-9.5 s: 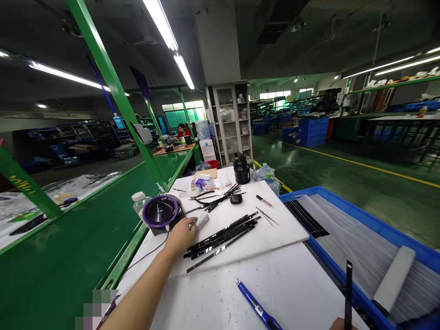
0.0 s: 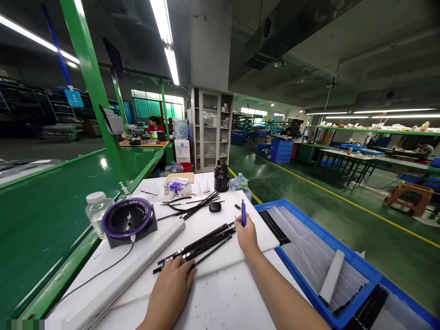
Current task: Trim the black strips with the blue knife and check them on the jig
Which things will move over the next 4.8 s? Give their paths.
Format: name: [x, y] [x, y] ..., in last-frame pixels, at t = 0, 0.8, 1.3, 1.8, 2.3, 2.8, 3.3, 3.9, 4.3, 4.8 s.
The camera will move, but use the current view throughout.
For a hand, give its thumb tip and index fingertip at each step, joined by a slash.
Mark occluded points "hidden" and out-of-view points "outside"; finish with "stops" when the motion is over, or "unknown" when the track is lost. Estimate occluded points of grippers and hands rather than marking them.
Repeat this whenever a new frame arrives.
blue utility knife: [243, 214] [247, 224] [247, 223] [235, 233] [240, 227] [242, 229] [249, 226] [250, 225] [242, 230] [248, 226]
thin black strip: [210, 252] [201, 252] [214, 264] [214, 269] [211, 266] [213, 258] [211, 257] [209, 253] [204, 258] [207, 258]
left hand: [193, 267]/[195, 265] [198, 260]/[199, 268] [209, 272]/[210, 280] [211, 276]/[219, 283] [208, 274]/[216, 283] [208, 270]/[211, 266] [195, 272]/[200, 262] [195, 269]/[195, 262] [187, 272]/[187, 270] [190, 272]/[191, 272]
right hand: [234, 218]/[235, 217] [239, 219]/[234, 224] [239, 227]/[235, 222] [227, 240]/[224, 237] [233, 231]/[228, 228] [233, 228]/[232, 232] [241, 222]/[238, 225] [243, 222]/[239, 224] [236, 227]/[233, 230] [241, 224]/[238, 226]

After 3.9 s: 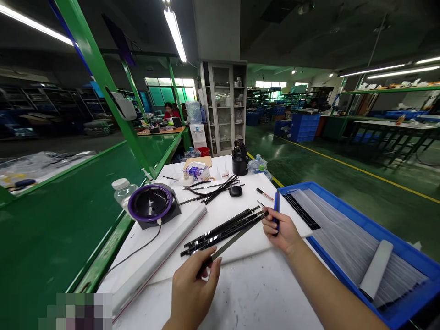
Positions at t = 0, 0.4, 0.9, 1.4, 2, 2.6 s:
blue utility knife: [276, 212] [267, 217] [274, 212] [268, 217] [270, 217] [262, 222]
thin black strip: [232, 241] [227, 247] [231, 247] [227, 254] [232, 251] [222, 254]
left hand: [219, 260]/[218, 252] [210, 265]/[210, 262] [214, 265]/[215, 265] [211, 270]/[211, 269] [214, 268]/[215, 266] [211, 267]/[207, 270]
right hand: [267, 208]/[263, 210] [259, 213]/[256, 216] [265, 210]/[261, 213] [258, 214]/[256, 218] [261, 213]/[259, 216] [255, 218]/[252, 221]

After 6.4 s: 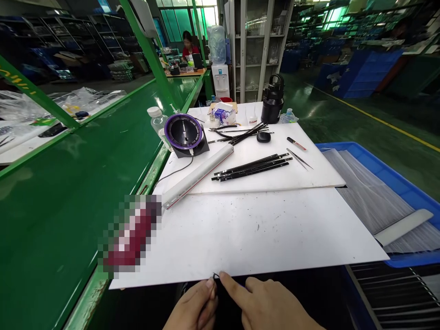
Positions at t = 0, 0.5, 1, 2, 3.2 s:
blue utility knife: hidden [242, 289] [240, 290] [242, 292] [244, 277]
thin black strip: hidden [214, 280] [214, 282] [215, 284] [202, 294]
right hand: [252, 311]/[221, 276] [249, 313]/[222, 276] [249, 313]/[222, 275] [251, 318]/[223, 275] [257, 307]/[227, 264]

